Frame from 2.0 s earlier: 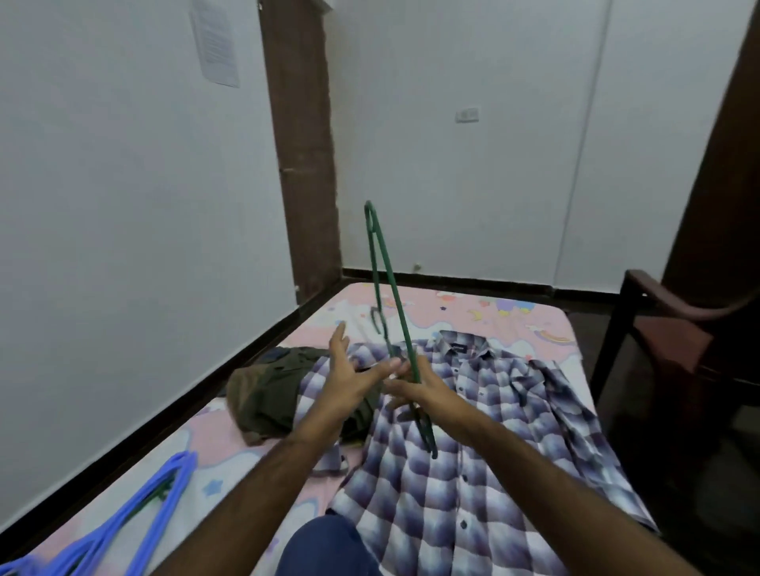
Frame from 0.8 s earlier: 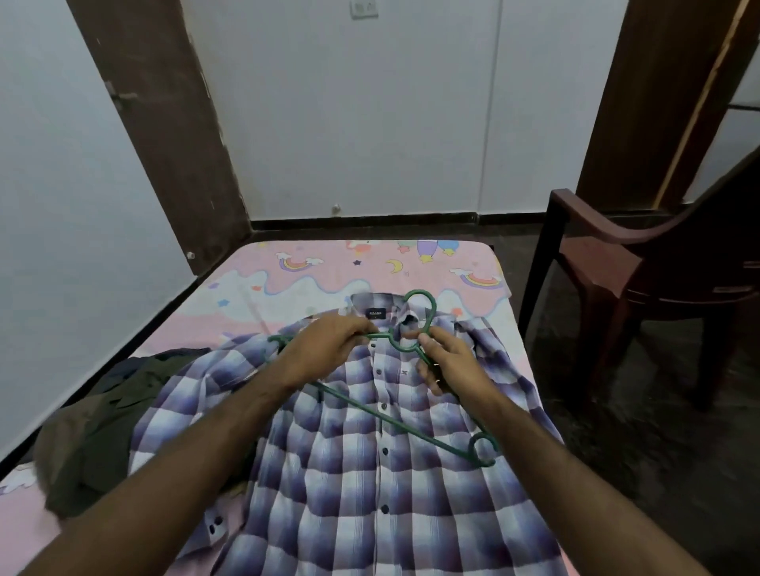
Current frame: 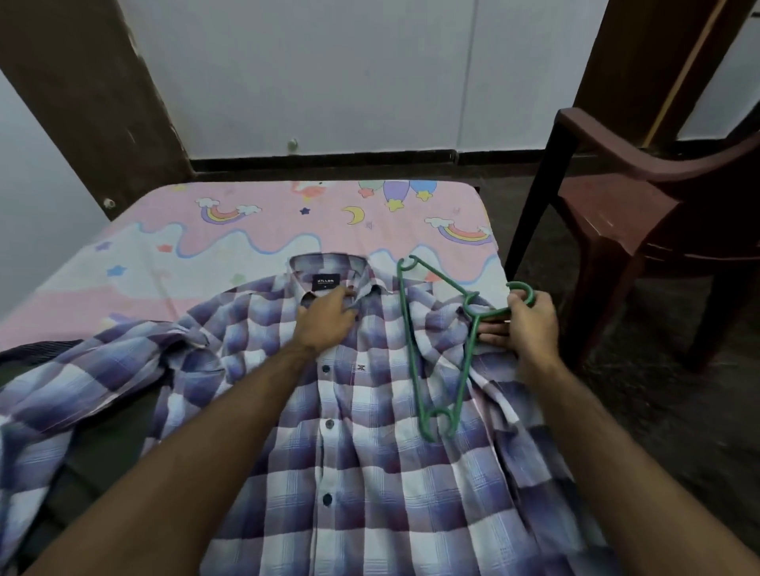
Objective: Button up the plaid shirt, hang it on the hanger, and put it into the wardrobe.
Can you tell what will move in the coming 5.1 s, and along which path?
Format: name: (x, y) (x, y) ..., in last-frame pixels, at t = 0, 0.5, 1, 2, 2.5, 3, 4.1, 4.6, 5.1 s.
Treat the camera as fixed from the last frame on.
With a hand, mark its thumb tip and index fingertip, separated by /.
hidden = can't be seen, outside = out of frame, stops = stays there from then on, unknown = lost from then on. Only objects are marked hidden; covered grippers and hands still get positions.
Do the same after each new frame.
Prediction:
green plastic hanger: (449, 333) (464, 179) (277, 323) (448, 437) (252, 362) (378, 382) hidden hidden hidden
purple and white plaid shirt: (338, 416) (352, 454) outside outside outside outside outside hidden hidden
left hand: (352, 308)/(350, 296) (380, 322)/(386, 315) (465, 510)/(480, 499) (348, 405)/(332, 425) (195, 249)/(204, 246) (71, 240)/(88, 238) outside unknown
right hand: (513, 297)/(510, 298) (540, 212)/(546, 210) (374, 224)/(382, 228) (578, 345)/(538, 309) (535, 353)/(488, 314) (646, 343)/(499, 281) unknown

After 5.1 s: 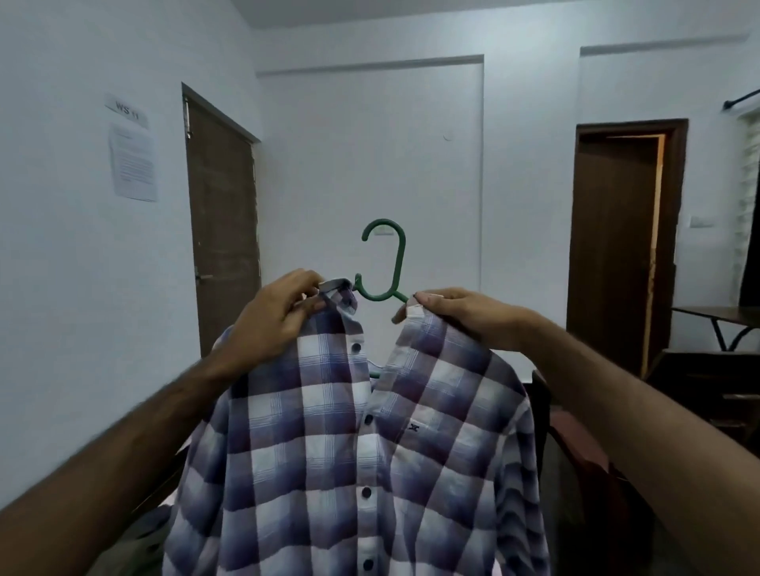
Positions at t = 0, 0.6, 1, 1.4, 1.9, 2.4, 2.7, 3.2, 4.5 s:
green plastic hanger: (378, 302) (361, 272) (359, 255) (377, 191) outside outside (356, 139) (401, 456) (400, 499)
purple and white plaid shirt: (368, 451) (348, 448) (345, 431) (380, 390) (389, 254) (301, 159) (340, 331) outside outside
left hand: (324, 301)/(327, 298) (303, 277)/(309, 273) (298, 254)/(299, 256) (290, 267)/(320, 254) outside/(259, 11) outside (260, 143)/(266, 155) (348, 462)/(350, 466) (392, 545)/(390, 546)
right hand: (417, 298)/(400, 318) (420, 284)/(407, 255) (406, 267)/(423, 279) (430, 197)/(454, 211) outside/(492, 13) outside (451, 145)/(454, 167) (451, 470)/(459, 476) (423, 547)/(423, 555)

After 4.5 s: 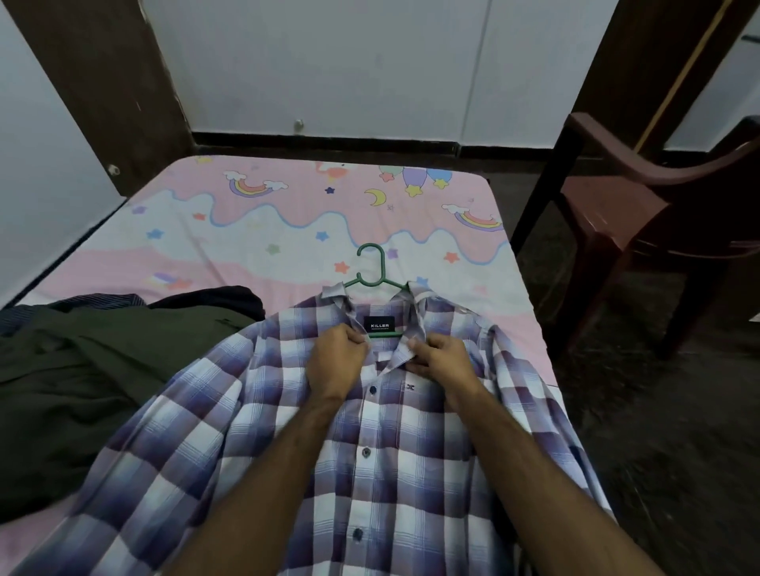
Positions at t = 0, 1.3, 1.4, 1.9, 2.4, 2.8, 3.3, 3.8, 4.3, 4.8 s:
left hand: (365, 341)/(362, 342) (361, 354)/(360, 350) (360, 354)/(361, 350) (372, 350)/(364, 349) (366, 350)/(365, 351) (364, 350)/(356, 342) (369, 347)/(361, 329) (361, 301)/(352, 310) (356, 309)/(351, 286) (358, 321)/(354, 309)
right hand: (407, 343)/(406, 351) (370, 353)/(374, 351) (370, 354)/(373, 351) (372, 356)/(376, 354) (376, 358)/(376, 353) (376, 353)/(378, 352) (392, 305)/(409, 314) (405, 326)/(403, 331) (402, 334)/(399, 339) (400, 343)/(398, 348)

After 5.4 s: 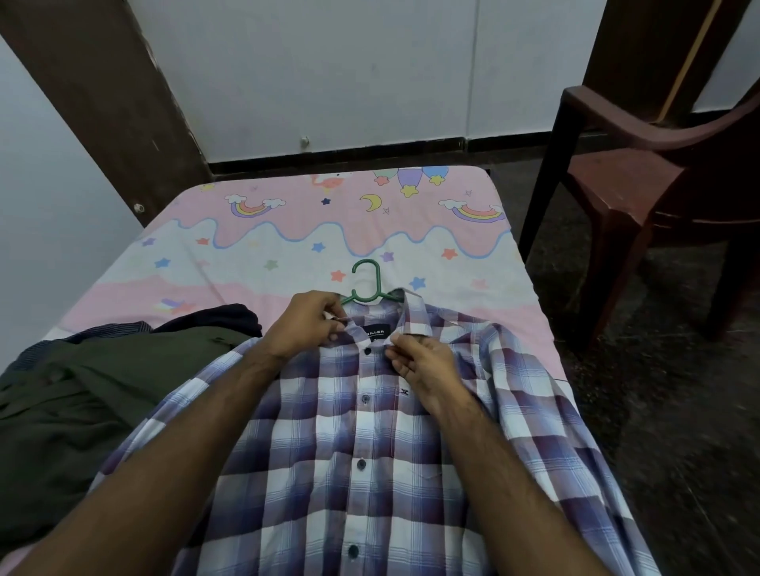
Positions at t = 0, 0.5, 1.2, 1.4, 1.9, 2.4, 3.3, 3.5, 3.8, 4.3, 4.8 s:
green plastic hanger: (367, 298) (367, 298) (367, 298) (367, 298) (367, 298) (367, 298) (375, 311) (378, 314) (346, 230) hidden hidden
purple and white plaid shirt: (362, 454) (363, 459) (361, 465) (362, 464) (361, 463) (361, 465) (364, 431) (366, 432) (353, 405) hidden hidden
left hand: (338, 327)/(339, 322) (347, 335)/(346, 336) (361, 344)/(364, 347) (361, 348)/(364, 350) (367, 346)/(370, 353) (377, 350)/(375, 356) (367, 304)/(353, 299) (376, 319)/(365, 310) (328, 235)/(339, 226) unknown
right hand: (391, 336)/(392, 340) (385, 353)/(386, 356) (372, 355)/(379, 354) (373, 353)/(380, 354) (383, 362)/(380, 356) (376, 359)/(383, 356) (412, 315)/(427, 303) (424, 328)/(431, 319) (431, 241)/(433, 244) unknown

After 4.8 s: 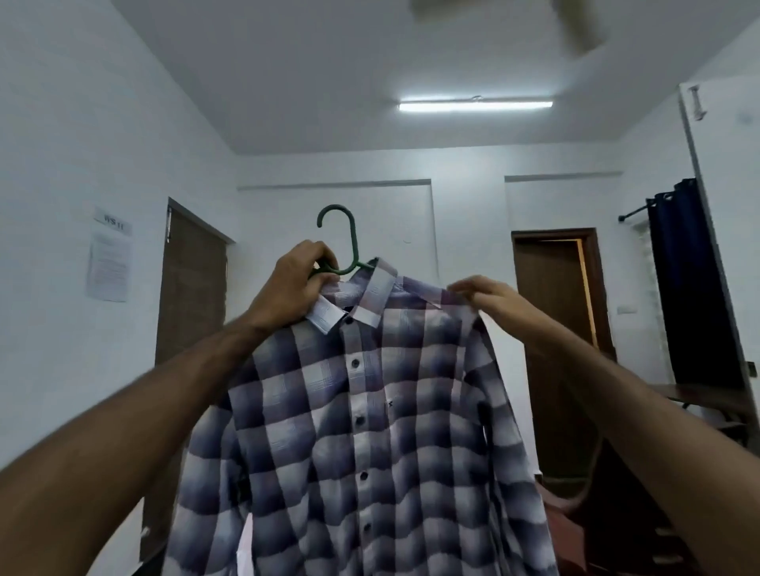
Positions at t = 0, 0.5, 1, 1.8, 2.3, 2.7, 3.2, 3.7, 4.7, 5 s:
green plastic hanger: (341, 271) (393, 315) (432, 303) (538, 354) (666, 223) (721, 135) outside outside outside outside
purple and white plaid shirt: (360, 428) (388, 476) (429, 470) (534, 508) (665, 323) (741, 235) outside outside outside outside
left hand: (329, 277)/(331, 270) (373, 318)/(374, 293) (351, 336)/(347, 339) (455, 376)/(450, 376) (600, 252)/(590, 257) (650, 179)/(649, 182) (716, 161)/(717, 161) outside outside outside
right hand: (463, 301)/(449, 294) (394, 299)/(396, 308) (434, 284)/(436, 297) (542, 338)/(540, 343) (668, 216)/(667, 221) (722, 123)/(723, 131) outside outside outside outside

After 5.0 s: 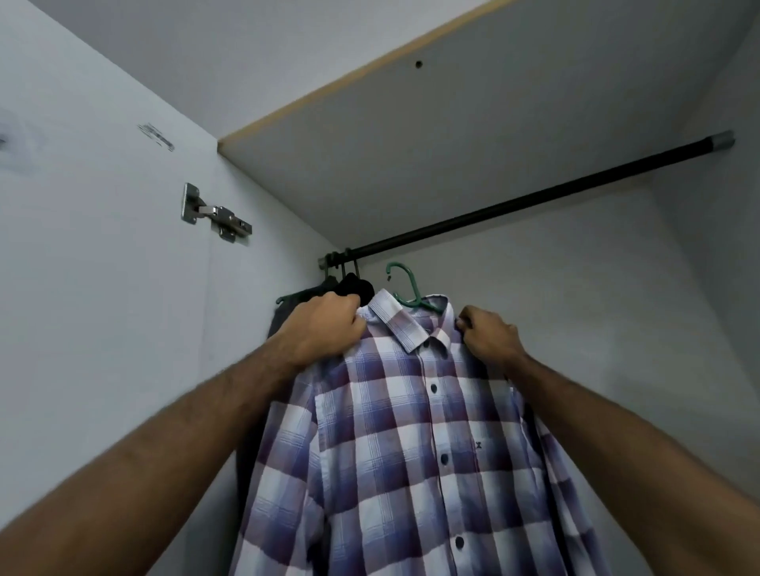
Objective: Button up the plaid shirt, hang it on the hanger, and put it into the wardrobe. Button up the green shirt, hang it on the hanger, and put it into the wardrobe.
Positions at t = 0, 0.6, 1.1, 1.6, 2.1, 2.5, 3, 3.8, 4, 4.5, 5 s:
green plastic hanger: (414, 302) (387, 289) (378, 276) (378, 283) (378, 283) (378, 283) hidden hidden hidden hidden hidden
purple and white plaid shirt: (427, 451) (384, 403) (398, 404) (380, 453) (380, 453) (380, 453) hidden hidden hidden hidden hidden
left hand: (360, 310)/(350, 318) (360, 290)/(353, 288) (351, 284)/(343, 277) (376, 374)/(364, 349) (350, 528)/(324, 502) outside unknown
right hand: (465, 321)/(464, 327) (400, 306)/(396, 307) (373, 291)/(369, 286) (367, 361)/(380, 334) (389, 472)/(399, 433) outside unknown

